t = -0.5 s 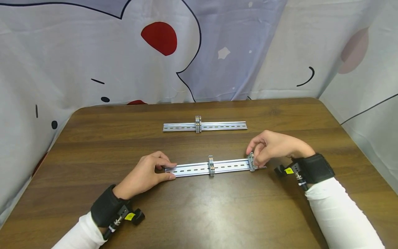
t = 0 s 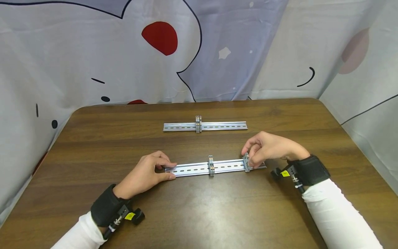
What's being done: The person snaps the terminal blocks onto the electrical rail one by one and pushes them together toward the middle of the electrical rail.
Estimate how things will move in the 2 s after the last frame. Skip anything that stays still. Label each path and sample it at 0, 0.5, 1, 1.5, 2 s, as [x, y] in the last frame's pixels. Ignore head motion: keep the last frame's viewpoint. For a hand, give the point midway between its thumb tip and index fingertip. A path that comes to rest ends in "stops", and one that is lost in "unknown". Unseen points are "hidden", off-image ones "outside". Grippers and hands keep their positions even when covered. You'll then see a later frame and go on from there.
grey terminal block: [246, 163] [239, 164] [228, 166] [219, 167] [215, 167]
right hand: [245, 159] [237, 161] [226, 163] [216, 163] [212, 163]

